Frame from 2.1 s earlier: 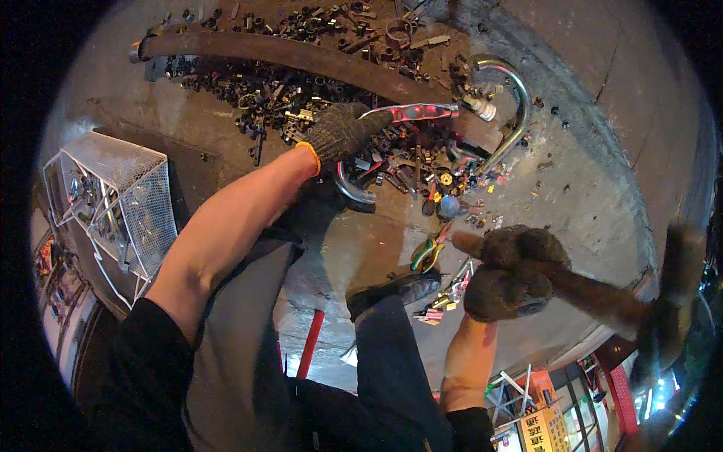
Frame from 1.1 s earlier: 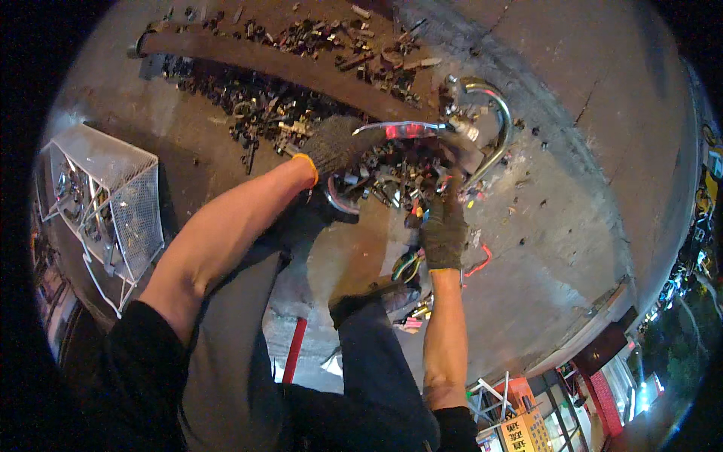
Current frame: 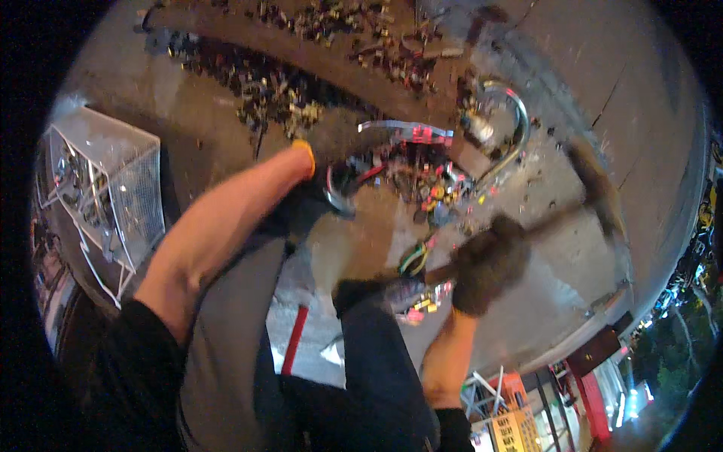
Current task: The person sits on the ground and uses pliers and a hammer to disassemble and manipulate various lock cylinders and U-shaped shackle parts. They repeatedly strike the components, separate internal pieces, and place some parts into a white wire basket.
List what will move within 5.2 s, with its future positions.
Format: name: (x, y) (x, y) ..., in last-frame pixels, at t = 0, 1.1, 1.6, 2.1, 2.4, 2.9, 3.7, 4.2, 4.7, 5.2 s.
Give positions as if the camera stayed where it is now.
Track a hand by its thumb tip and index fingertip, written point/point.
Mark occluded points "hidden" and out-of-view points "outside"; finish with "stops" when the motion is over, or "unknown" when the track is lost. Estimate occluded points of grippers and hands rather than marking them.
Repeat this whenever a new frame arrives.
curved chrome faucet spout tube: (378, 128) (379, 138) (376, 137) (396, 138) (379, 158) (375, 162) (376, 155) (376, 153) stops
wooden-handled hammer: (544, 224) (532, 243) (552, 288) (498, 227) (481, 217) (456, 204) (536, 355) (532, 333) (528, 308) (525, 295)
left hand: (389, 139)/(374, 138) (387, 147)/(375, 149) (387, 157)/(372, 150) (392, 152)/(383, 141) (374, 168)/(371, 152) (359, 167)/(354, 159) (359, 165)/(354, 157) (358, 165)/(353, 155) (358, 159)/(351, 151) (356, 157)/(350, 149)
right hand: (479, 224)/(475, 218) (459, 249)/(459, 245) (463, 257)/(476, 244) (454, 243)/(452, 241) (460, 237)/(441, 238) (435, 235)/(437, 223) (446, 262)/(449, 263) (449, 246)/(451, 247) (432, 240)/(443, 235) (437, 233)/(449, 235)

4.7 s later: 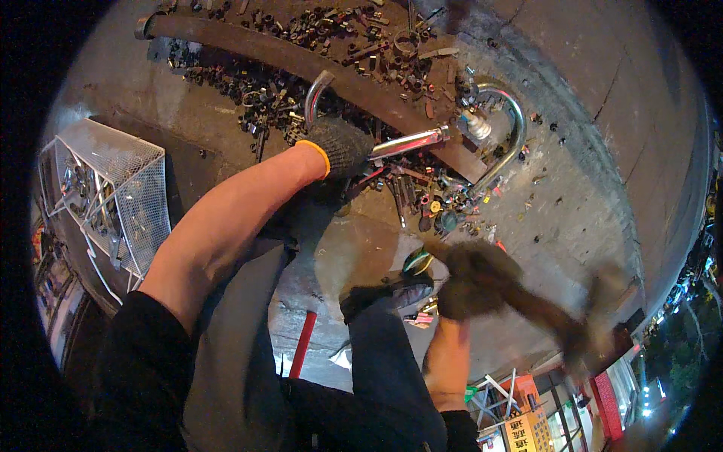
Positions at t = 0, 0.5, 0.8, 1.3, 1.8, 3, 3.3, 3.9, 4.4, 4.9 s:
curved chrome faucet spout tube: (378, 150) (379, 150) (380, 150) (381, 149) (381, 147) (402, 146) (403, 143) (402, 144) (402, 144) (431, 176)
wooden-handled hammer: (537, 307) (533, 294) (521, 217) (528, 222) (544, 242) (534, 292) (500, 174) (491, 228) (447, 193) (472, 243)
left hand: (360, 162)/(353, 154) (359, 160)/(352, 152) (358, 159)/(356, 155) (360, 156)/(355, 153) (363, 165)/(357, 154) (380, 158)/(379, 149) (382, 152)/(381, 145) (384, 157)/(378, 148) (383, 154)/(377, 146) (416, 166)/(407, 157)
right hand: (436, 240)/(447, 235) (441, 233)/(453, 235) (455, 245)/(459, 236) (452, 236)/(458, 237) (455, 247)/(463, 240) (448, 239)/(452, 235) (458, 216)/(465, 209) (442, 222)/(441, 217) (432, 207)/(435, 209) (465, 265)/(474, 264)

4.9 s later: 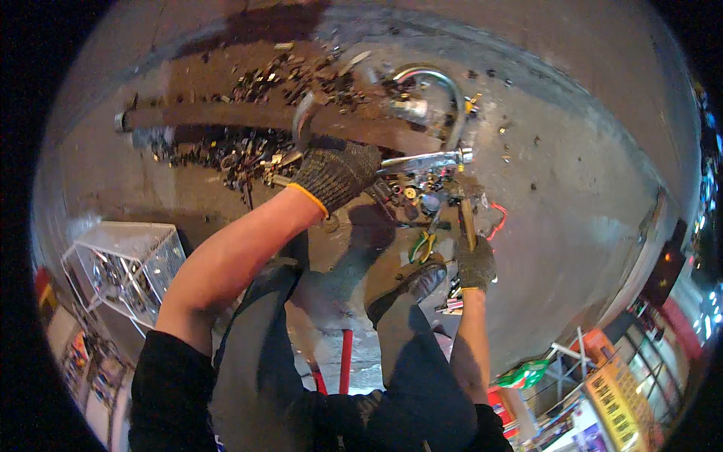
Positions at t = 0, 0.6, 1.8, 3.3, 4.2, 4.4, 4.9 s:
curved chrome faucet spout tube: (387, 166) (556, 353) (508, 410) (496, 412) (461, 416) (477, 407) (508, 428)
wooden-handled hammer: (467, 215) (513, 372) stops
left hand: (370, 163)/(362, 159) (534, 316)/(541, 302) (492, 327)/(504, 306) (487, 346)/(490, 327) (446, 351)/(456, 334) (461, 342)/(478, 321) (494, 353)/(515, 335)
right hand: (467, 237)/(477, 233) (588, 392)/(601, 354) outside outside outside outside outside

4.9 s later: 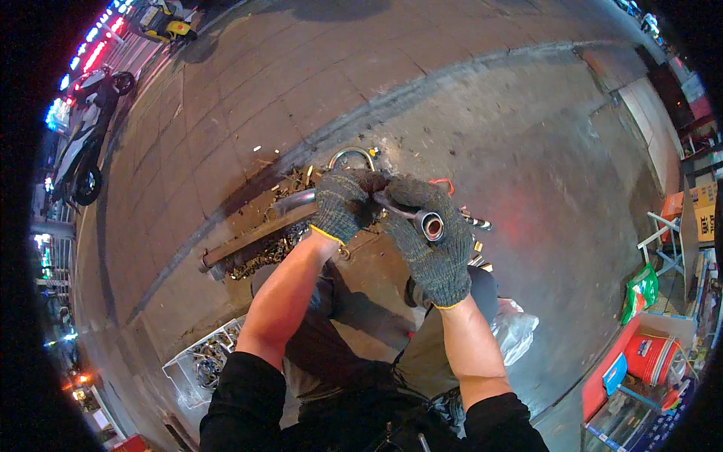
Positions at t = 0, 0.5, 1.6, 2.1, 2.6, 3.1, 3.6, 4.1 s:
curved chrome faucet spout tube: (386, 202) (381, 212) (394, 238) (394, 233) (387, 248) (386, 226) (377, 230) (375, 240)
left hand: (381, 198)/(384, 185) (380, 195)/(386, 184) (404, 248)/(409, 231) (402, 243)/(392, 228) (411, 263)/(395, 250) (396, 242)/(389, 227) (390, 246)/(381, 233) (380, 261)/(370, 243)
right hand: (387, 222)/(398, 191) (373, 241)/(381, 205) (396, 231)/(401, 218) (463, 164)/(455, 198) (488, 191)/(469, 222) (490, 164)/(438, 154) (449, 176)/(438, 168) (438, 210)/(435, 184)

